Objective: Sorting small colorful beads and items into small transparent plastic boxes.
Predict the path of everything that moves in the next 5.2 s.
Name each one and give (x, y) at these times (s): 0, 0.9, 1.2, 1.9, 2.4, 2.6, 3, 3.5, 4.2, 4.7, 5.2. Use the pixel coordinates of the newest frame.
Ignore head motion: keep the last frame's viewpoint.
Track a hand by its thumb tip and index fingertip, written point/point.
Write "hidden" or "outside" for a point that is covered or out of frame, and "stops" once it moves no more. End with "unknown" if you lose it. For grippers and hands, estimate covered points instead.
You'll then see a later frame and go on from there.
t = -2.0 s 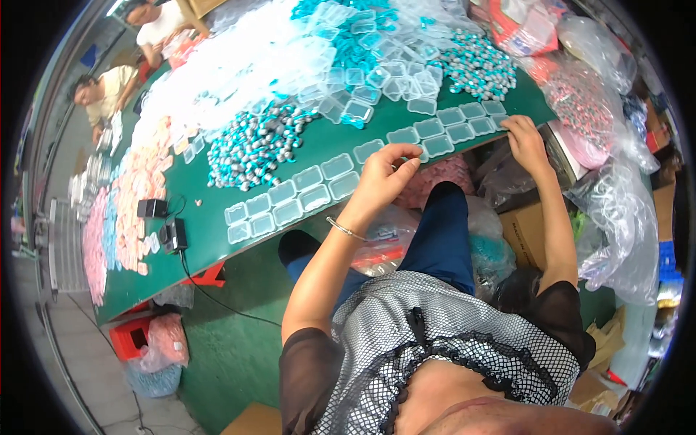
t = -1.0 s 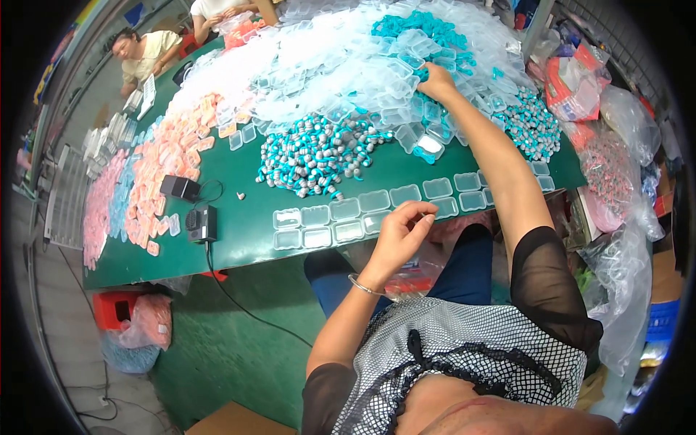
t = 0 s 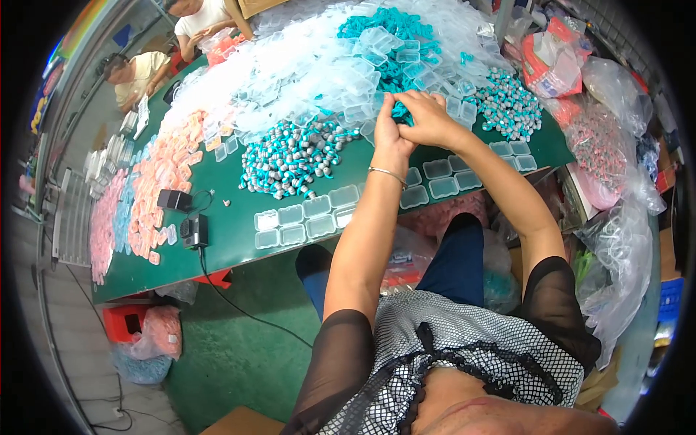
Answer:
bunch of teal cords: (401, 111) (433, 140) (445, 142) (465, 154) (470, 162) (471, 163) (477, 162) (463, 156) (467, 162) (464, 157) (451, 158)
coiled teal cord: hidden hidden (464, 134) (523, 158) (523, 158) (519, 159) (523, 158) stops
coiled teal cord: hidden hidden hidden hidden hidden hidden hidden hidden hidden (481, 144) (486, 166)
left hand: (382, 91)/(408, 93) (429, 114)/(433, 116) (442, 116)/(441, 121) (466, 130)/(463, 126) (470, 137)/(468, 134) (472, 138)/(470, 135) (476, 137)/(476, 135) (458, 129)/(461, 128) (465, 136)/(467, 134) (454, 128)/(464, 133) (450, 132)/(449, 128)
right hand: (402, 124)/(396, 96) (450, 137)/(450, 126) (470, 141)/(464, 127) (529, 162)/(529, 152) (527, 161)/(527, 154) (526, 162)/(526, 155) (500, 159)/(498, 144) (513, 149)/(512, 143) (507, 161)/(507, 153) (479, 148)/(476, 136) (492, 168)/(492, 160)

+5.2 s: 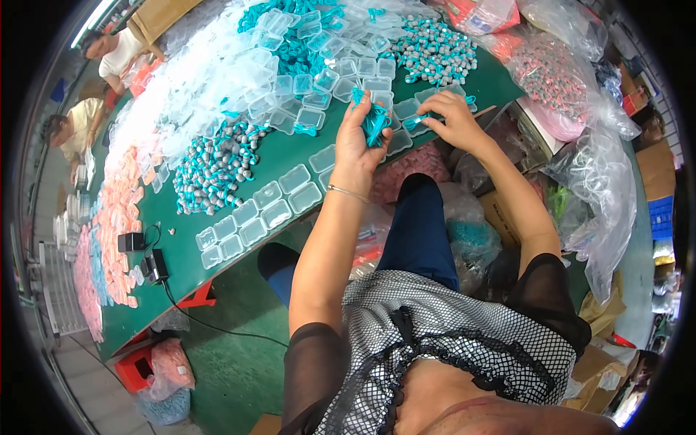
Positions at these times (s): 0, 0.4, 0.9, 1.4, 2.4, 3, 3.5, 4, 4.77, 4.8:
bunch of teal cords: (374, 123) (373, 125) (367, 132) (347, 142) (322, 144) (318, 151) (312, 170) (295, 176) (292, 183) (292, 183)
coiled teal cord: hidden hidden (373, 100) (394, 138) hidden hidden hidden hidden (404, 134) (404, 134)
coiled teal cord: hidden hidden hidden hidden (349, 135) (359, 155) hidden hidden hidden hidden
coiled teal cord: hidden hidden hidden hidden hidden hidden (295, 143) (323, 159) (322, 178) (321, 181)
left hand: (364, 96)/(366, 91) (363, 101)/(370, 95) (358, 106)/(362, 103) (340, 113)/(343, 106) (303, 122)/(317, 120) (298, 131)/(312, 125) (301, 146)/(317, 143) (279, 156)/(292, 145) (282, 165)/(286, 158) (281, 165)/(286, 158)
right hand: (426, 122)/(424, 113) (421, 118)/(418, 110) (376, 108)/(373, 104) (404, 141)/(401, 131) (370, 136)/(367, 129) (373, 152)/(369, 147) (316, 146)/(310, 133) (335, 156)/(328, 147) (330, 165)/(323, 156) (324, 162)/(316, 154)

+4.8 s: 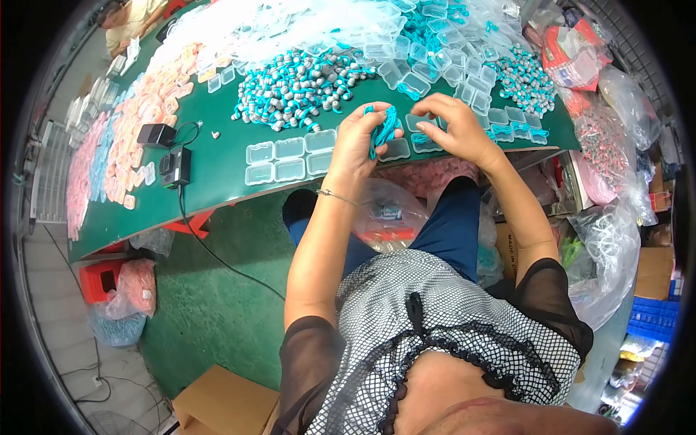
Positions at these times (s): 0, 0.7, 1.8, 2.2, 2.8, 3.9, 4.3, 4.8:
bunch of teal cords: (383, 132) (370, 133) (350, 132) (327, 140) (314, 148) (276, 160) (276, 161) (275, 154)
coiled teal cord: hidden (379, 126) (385, 140) hidden hidden (390, 142) stops
coiled teal cord: hidden hidden hidden (353, 130) (350, 150) hidden hidden hidden
left hand: (381, 111)/(385, 107) (372, 118)/(375, 121) (350, 118)/(352, 121) (327, 117)/(335, 118) (308, 117)/(320, 118) (254, 138)/(263, 132) (254, 141)/(264, 133) (253, 141)/(266, 125)
right hand: (421, 126)/(417, 115) (391, 126)/(389, 119) (392, 137)/(390, 125) (374, 135)/(367, 124) (364, 149)/(364, 142) (334, 152)/(329, 144) (331, 155)/(329, 150) (284, 163)/(284, 150)

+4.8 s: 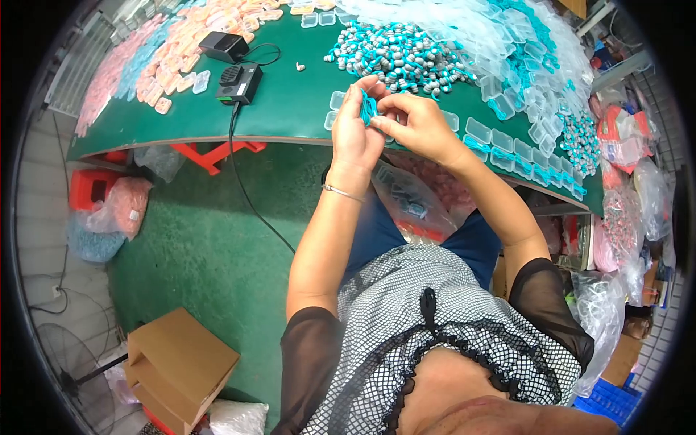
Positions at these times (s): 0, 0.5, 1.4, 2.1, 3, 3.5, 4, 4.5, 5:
coiled teal cord: (371, 109) (369, 116) (359, 118) (364, 120) (364, 121) (371, 119) stops
coiled teal cord: hidden (317, 116) (328, 109) (335, 110) (328, 114) (335, 114) stops
left hand: (350, 87)/(371, 78) (306, 84)/(314, 76) (345, 108)/(336, 99) (332, 116)/(332, 102) (335, 130)/(332, 104) (338, 101)/(333, 81) (344, 56)/(334, 55) (342, 50)/(337, 46) (346, 64)/(341, 57)
right hand: (377, 121)/(378, 109) (382, 123)/(382, 115) (371, 125)/(370, 117) (371, 125)/(372, 115) (372, 123)/(370, 115) (377, 115)/(375, 101) (494, 134)/(494, 131) (567, 145)/(572, 133) (552, 131)/(552, 124)

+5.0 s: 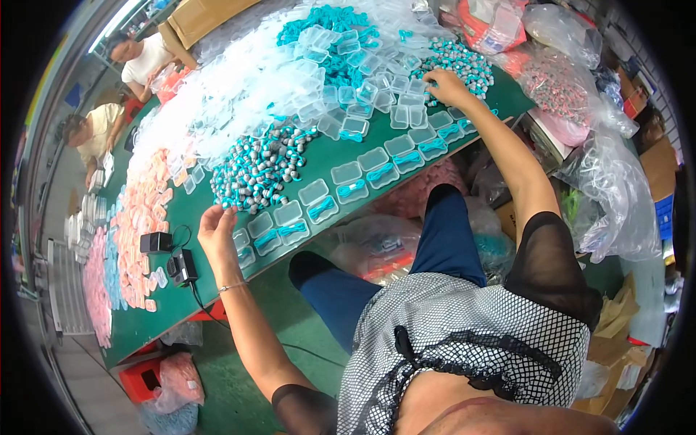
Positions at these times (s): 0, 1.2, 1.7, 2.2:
grey and teal earplug: (226, 207) (231, 250) (240, 251) hidden
grey and teal earplug: (427, 84) (282, 211) (248, 246) hidden
left hand: (227, 208)/(221, 206) (231, 256)/(227, 251) (239, 259)/(236, 252) (242, 258)/(238, 253)
right hand: (428, 87)/(423, 80) (290, 213)/(284, 212) (254, 245)/(246, 242) (256, 247)/(254, 245)

